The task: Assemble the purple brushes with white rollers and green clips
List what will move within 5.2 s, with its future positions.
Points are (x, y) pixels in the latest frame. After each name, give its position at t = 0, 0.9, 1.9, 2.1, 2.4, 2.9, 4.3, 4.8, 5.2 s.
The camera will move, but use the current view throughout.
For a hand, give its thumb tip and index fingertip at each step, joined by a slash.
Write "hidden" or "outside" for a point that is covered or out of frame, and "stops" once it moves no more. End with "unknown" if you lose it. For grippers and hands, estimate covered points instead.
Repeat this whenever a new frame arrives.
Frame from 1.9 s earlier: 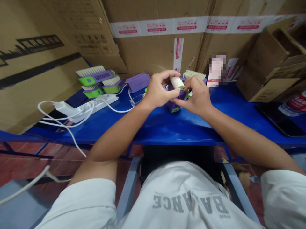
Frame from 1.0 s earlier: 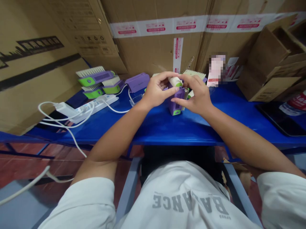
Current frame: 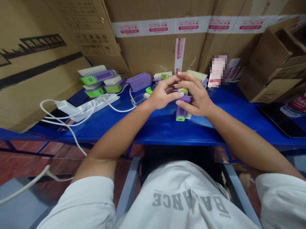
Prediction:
purple brush with white bristles: (182, 109) (178, 105) stops
white roller with green ends: (183, 90) (177, 83) stops
left hand: (184, 98)/(185, 83) (181, 91)/(179, 78) (180, 92)/(179, 78) (181, 92)/(179, 78) (180, 94)/(180, 78) (178, 89)/(181, 77) stops
right hand: (174, 105)/(172, 89) (172, 102)/(180, 92) (174, 103)/(173, 81) (174, 104)/(172, 81) (173, 104)/(172, 83) stops

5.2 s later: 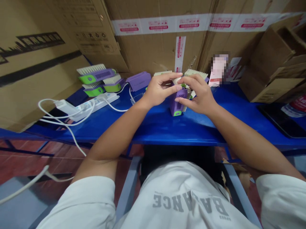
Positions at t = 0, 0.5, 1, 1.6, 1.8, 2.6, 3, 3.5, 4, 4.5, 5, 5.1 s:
purple brush with white bristles: (178, 104) (178, 104) (178, 105) (178, 104) (178, 104) (180, 102) (184, 104) (185, 107) (176, 94) (175, 93) (176, 96) (176, 97)
white roller with green ends: (178, 82) (178, 82) (177, 82) (178, 82) (177, 82) (185, 82) (188, 83) (192, 87) (189, 90) (185, 90) (186, 95) (185, 96)
left hand: (180, 90)/(182, 76) (180, 90)/(183, 76) (180, 91)/(183, 76) (181, 90)/(183, 78) (181, 91)/(183, 78) (181, 94)/(180, 76) (182, 98)/(180, 75) (189, 105)/(189, 86) (180, 101)/(185, 84) (180, 98)/(182, 85) (178, 100)/(183, 91) (178, 101)/(182, 92)
right hand: (174, 104)/(173, 84) (174, 103)/(173, 84) (174, 103)/(173, 84) (174, 103)/(173, 84) (173, 103)/(173, 85) (181, 95)/(183, 82) (183, 95)/(184, 78) (183, 95)/(180, 83) (182, 99)/(180, 87) (180, 97)/(175, 88) (178, 101)/(175, 86) (179, 103)/(173, 89)

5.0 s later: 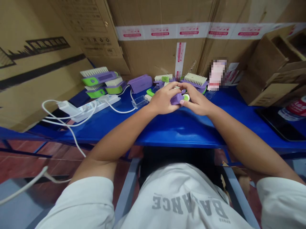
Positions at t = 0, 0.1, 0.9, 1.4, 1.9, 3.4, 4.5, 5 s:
left hand: (178, 103)/(183, 94) (178, 104)/(182, 95) (178, 102)/(179, 89) (178, 102)/(181, 87) (177, 101)/(179, 87) (181, 103)/(183, 96) stops

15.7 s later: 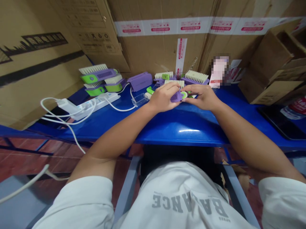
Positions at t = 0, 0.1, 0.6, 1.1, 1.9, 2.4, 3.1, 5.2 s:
white roller with green ends: (184, 95) (183, 95) (184, 95) (183, 95) (183, 95) (184, 93) (184, 81) (188, 91)
left hand: (179, 99)/(180, 92) (179, 99)/(180, 92) (179, 99)/(180, 92) (179, 100)/(180, 92) (179, 100)/(180, 93) (181, 98)/(179, 90) (179, 85)/(176, 79) (178, 110)/(179, 89)
right hand: (180, 101)/(177, 94) (180, 101)/(177, 94) (180, 102)/(177, 94) (180, 102)/(177, 95) (180, 103)/(177, 94) (179, 103)/(179, 91) (185, 88)/(183, 79) (229, 58)/(229, 56)

